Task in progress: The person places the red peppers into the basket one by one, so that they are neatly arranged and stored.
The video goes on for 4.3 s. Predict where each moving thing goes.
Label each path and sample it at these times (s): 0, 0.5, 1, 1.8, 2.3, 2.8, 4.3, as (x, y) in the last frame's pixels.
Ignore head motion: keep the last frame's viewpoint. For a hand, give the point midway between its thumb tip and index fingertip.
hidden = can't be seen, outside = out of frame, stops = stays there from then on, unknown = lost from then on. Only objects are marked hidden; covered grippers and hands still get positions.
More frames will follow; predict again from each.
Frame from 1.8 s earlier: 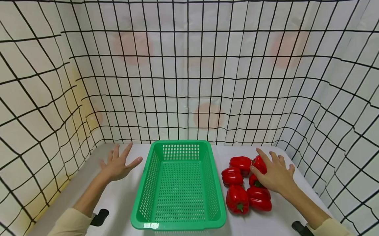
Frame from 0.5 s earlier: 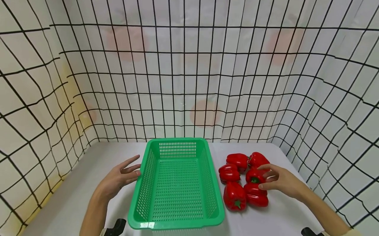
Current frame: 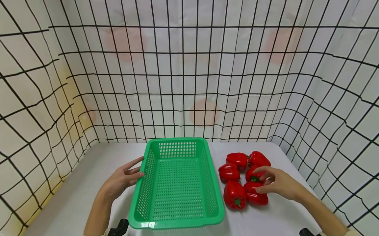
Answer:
red bell pepper: (235, 196) (235, 196) (235, 196) (233, 196) (233, 189) (231, 170) (165, 145)
right hand: (257, 181) (240, 185) (235, 194) (235, 197) (233, 188) (232, 170) (170, 142)

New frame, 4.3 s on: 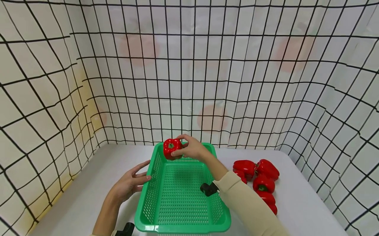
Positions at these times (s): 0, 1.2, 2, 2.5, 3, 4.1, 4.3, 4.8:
red bell pepper: (172, 149) (170, 160) (171, 162) stops
right hand: (177, 146) (174, 155) (175, 158) (176, 158) (177, 154) (217, 150) (227, 154) (242, 171)

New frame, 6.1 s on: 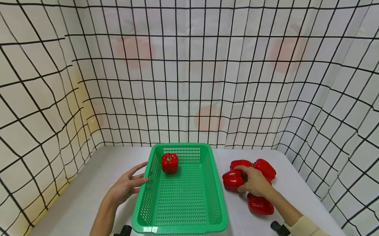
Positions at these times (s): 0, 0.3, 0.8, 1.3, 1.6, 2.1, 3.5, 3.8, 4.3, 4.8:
red bell pepper: (233, 180) (233, 180) (232, 182) (231, 181) (231, 181) (232, 181) (229, 182) (229, 182) (230, 180) (231, 165)
right hand: (239, 179) (238, 180) (236, 182) (236, 181) (235, 180) (233, 179) (230, 179) (231, 180) (232, 177) (233, 162)

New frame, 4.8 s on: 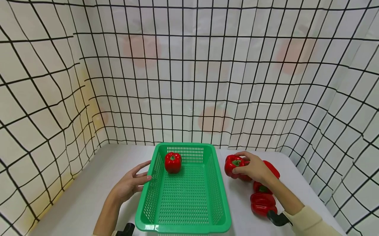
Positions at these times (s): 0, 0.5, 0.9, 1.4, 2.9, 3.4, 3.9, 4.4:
red bell pepper: (235, 166) (227, 151) (209, 147) (195, 152) (194, 163) stops
right hand: (236, 163) (229, 146) (212, 143) (197, 148) (195, 160) (193, 160) (194, 160) (196, 158)

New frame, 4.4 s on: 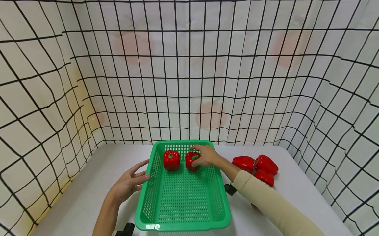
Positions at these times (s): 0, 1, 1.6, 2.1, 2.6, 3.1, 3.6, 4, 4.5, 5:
red bell pepper: (262, 200) (262, 200) (262, 200) (262, 200) (262, 200) (262, 200) (264, 199) (260, 198) (251, 193) (246, 192)
right hand: (194, 156) (233, 147) (256, 167) (269, 189) (270, 199) (269, 200) (267, 200) (265, 199) (254, 194) (246, 191)

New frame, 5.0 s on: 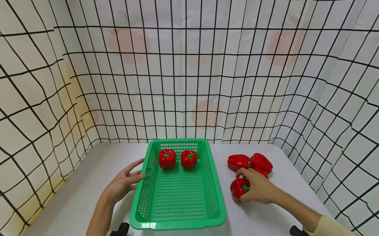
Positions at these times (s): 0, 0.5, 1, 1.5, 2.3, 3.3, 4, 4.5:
red bell pepper: (240, 189) (238, 189) (239, 189) (239, 188) (214, 153) (168, 165) (165, 172) (167, 175)
right hand: (241, 189) (235, 188) (240, 189) (240, 186) (215, 150) (168, 161) (165, 169) (166, 173)

